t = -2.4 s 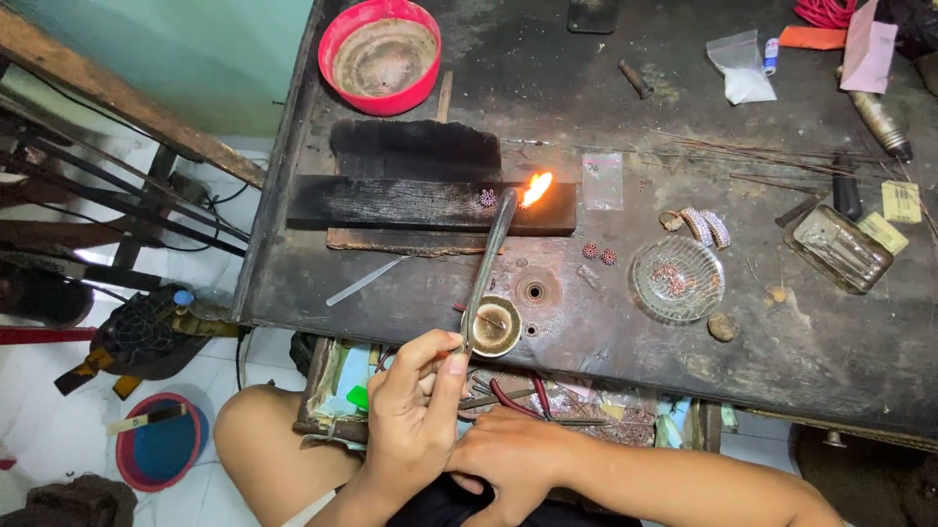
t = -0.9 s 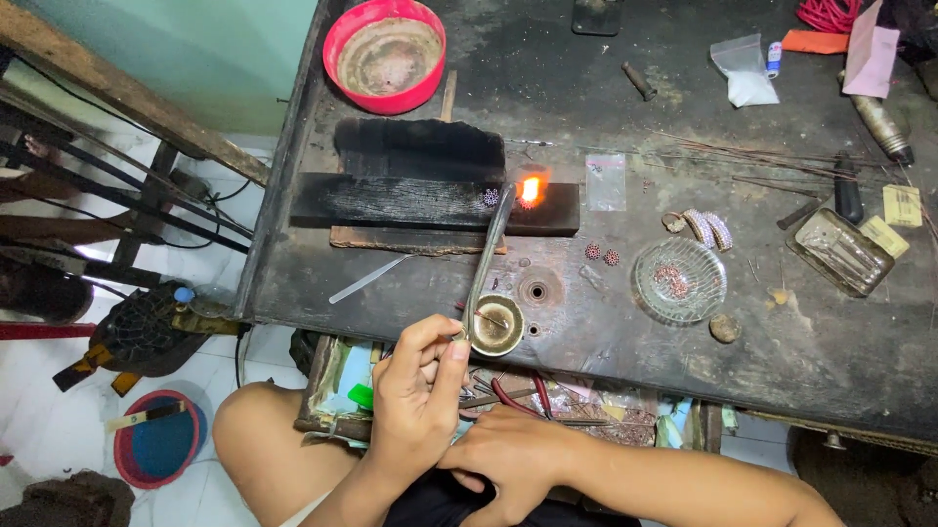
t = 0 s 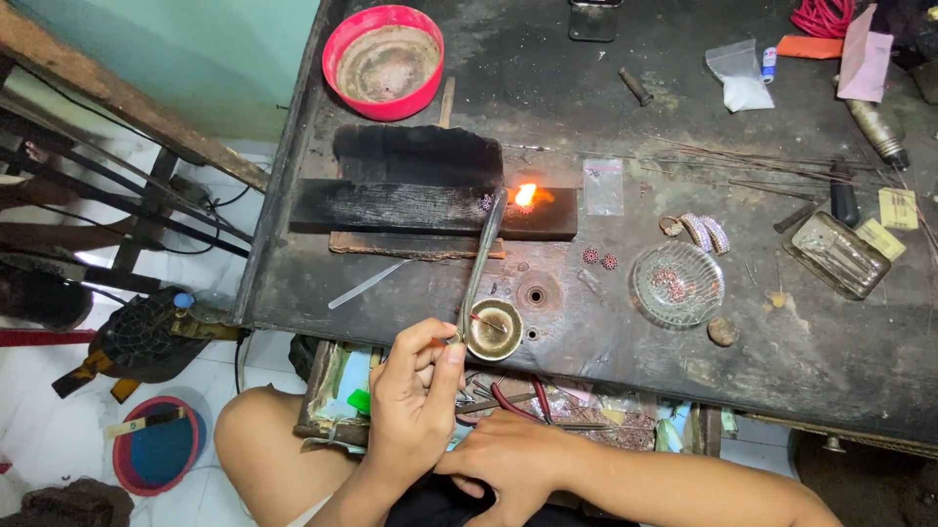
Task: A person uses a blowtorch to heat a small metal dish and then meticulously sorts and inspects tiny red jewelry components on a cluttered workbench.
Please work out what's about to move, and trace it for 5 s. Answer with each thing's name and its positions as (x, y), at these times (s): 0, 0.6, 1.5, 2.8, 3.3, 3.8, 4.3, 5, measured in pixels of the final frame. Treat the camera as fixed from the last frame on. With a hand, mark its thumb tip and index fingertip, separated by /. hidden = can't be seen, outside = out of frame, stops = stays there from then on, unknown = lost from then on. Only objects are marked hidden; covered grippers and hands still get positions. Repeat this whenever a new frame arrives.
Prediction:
metal blowtorch with black hose: (472, 288) (469, 285) (476, 285) (472, 289) (29, 398) (122, 232) (244, 149) (267, 121)
left hand: (460, 359)/(453, 331) (453, 354)/(452, 326) (463, 350)/(460, 321) (456, 345)/(452, 314) (14, 393)/outside (113, 210)/(132, 224) (234, 190)/(236, 189) (249, 222)/(262, 216)
right hand: (475, 524)/(478, 489) (477, 524)/(466, 489) (477, 526)/(478, 489) outside/(431, 475) outside/(438, 465) (475, 481)/(484, 435) (474, 481)/(488, 434) (465, 485)/(490, 447)

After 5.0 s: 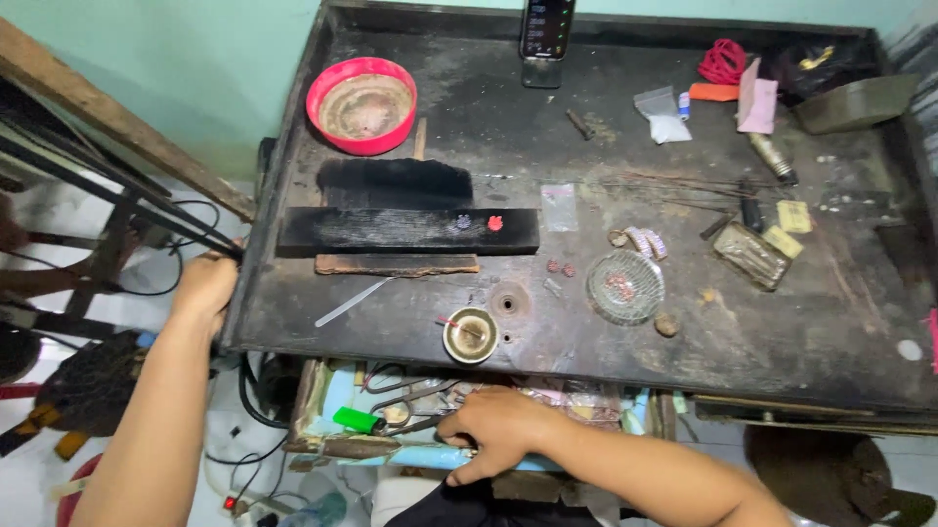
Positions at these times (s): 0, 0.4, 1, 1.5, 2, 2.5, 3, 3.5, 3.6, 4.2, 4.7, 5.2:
steel tweezers: (352, 302) (352, 302) (352, 302) (361, 297) (387, 278) (436, 228) (432, 233) (430, 233) (431, 233) (436, 237) (452, 253) (440, 233)
small beaded jewelry cluster: (462, 222) (462, 222) (462, 222) (462, 222) (462, 222) (462, 222) (462, 222) (462, 222) (462, 222) (458, 229) (479, 242) (462, 226)
blue-lined wooden tool drawer: (481, 414) (481, 414) (486, 412) (485, 414) (485, 457) (481, 455) (487, 436) stops
left hand: (235, 252)/(246, 247) (220, 261)/(227, 275) (226, 263)/(230, 269) (352, 307)/(341, 278) (362, 299)/(369, 281) (424, 230)/(431, 215) (413, 244)/(423, 218) (414, 241)/(422, 216) (415, 242)/(423, 217) (416, 249)/(426, 224) (425, 266)/(440, 243) (418, 242)/(430, 220)
right hand: (456, 482)/(477, 445) (448, 477)/(461, 454) (449, 475)/(461, 451) (446, 473)/(461, 455) (452, 510)/(448, 507) (430, 522)/(437, 492) (446, 499)/(447, 483) (454, 470)/(458, 457) (452, 471)/(457, 460) (455, 469)/(458, 459) (454, 471)/(459, 459) (463, 476)/(461, 462)

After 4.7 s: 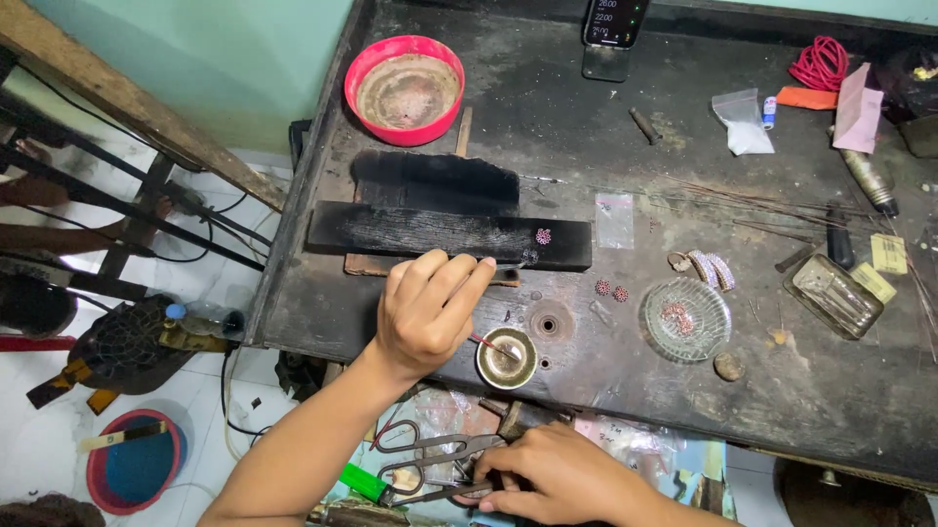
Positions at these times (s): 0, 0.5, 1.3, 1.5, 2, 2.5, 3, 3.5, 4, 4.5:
steel tweezers: (495, 263) (484, 240) (394, 80) (397, 81) (395, 82) (392, 88) (395, 94) (398, 101) (372, 16) (374, 65)
small beaded jewelry cluster: (529, 256) (512, 238) (417, 88) (417, 88) (418, 90) (414, 94) (418, 99) (420, 106) (406, 19) (399, 74)
left hand: (469, 283)/(489, 260) (463, 255)/(478, 233) (377, 80)/(383, 76) (380, 84)/(387, 76) (387, 91)/(386, 76) (363, 81)/(372, 89) (366, 92)/(375, 100) (371, 96)/(372, 101) (340, 25)/(363, 26) (352, 76)/(358, 66)
right hand: (484, 504)/(488, 487) (494, 512)/(491, 492) (537, 501)/(494, 491) (539, 496)/(496, 489) (532, 501)/(495, 490) (525, 519)/(495, 493) (526, 517)/(494, 494) (525, 523)/(494, 496) stops

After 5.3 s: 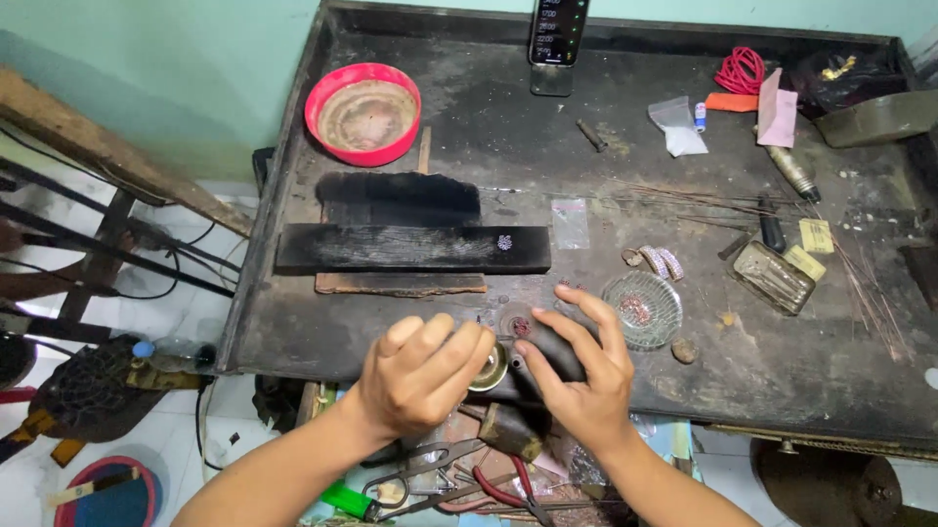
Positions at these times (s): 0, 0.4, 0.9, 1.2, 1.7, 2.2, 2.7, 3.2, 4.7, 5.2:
steel tweezers: (500, 337) (485, 340) (395, 291) (395, 298) (403, 305) (389, 314) stops
small beaded jewelry cluster: (520, 326) (517, 325) (566, 281) (546, 295) (511, 318) (562, 333) (560, 322) (543, 334) stops
left hand: (483, 352)/(490, 327) (461, 359)/(467, 330) (380, 309)/(382, 290) (379, 317)/(381, 296) (387, 318)/(394, 301) (493, 365)/(494, 346) (536, 342)/(543, 327) (526, 327)/(532, 328) (529, 343)/(535, 345) (524, 345)/(530, 346)
right hand: (522, 347)/(537, 315) (518, 341)/(526, 319) (595, 351)/(595, 333) (588, 331)/(589, 312) (501, 335)/(513, 303) (559, 354)/(570, 326) (561, 347)/(565, 321) (539, 341)/(550, 332) (545, 341)/(546, 342) (547, 338)/(549, 333)

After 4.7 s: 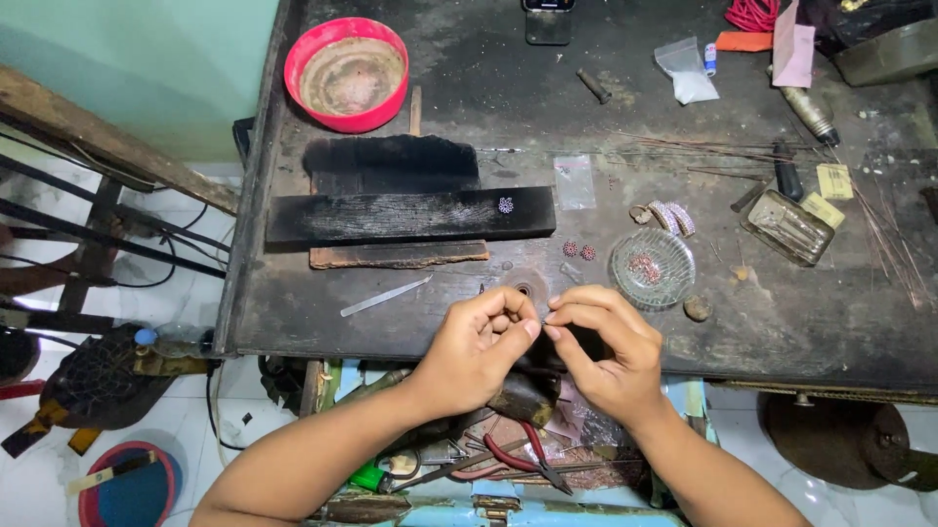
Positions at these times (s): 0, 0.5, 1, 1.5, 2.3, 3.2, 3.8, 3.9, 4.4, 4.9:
small beaded jewelry cluster: (545, 322) (544, 320) (575, 279) (560, 295) (546, 313) (544, 313) (559, 297) (550, 300) (549, 310) (551, 309)
left hand: (531, 323)/(538, 324) (526, 324)/(533, 326) (542, 319)/(544, 322) (533, 299)/(537, 293) (538, 308)/(541, 307) (531, 309)/(530, 307) (526, 320)/(525, 324) (526, 323)/(526, 325) (535, 326)/(536, 328) (536, 327)/(536, 329)
right hand: (548, 320)/(549, 322) (550, 317)/(552, 312) (575, 284)/(581, 276) (557, 300)/(563, 292) (551, 316)/(554, 311) (542, 324)/(548, 316) (560, 310)/(559, 304) (548, 320)/(550, 309) (548, 321)/(548, 323) (551, 322)/(550, 322)

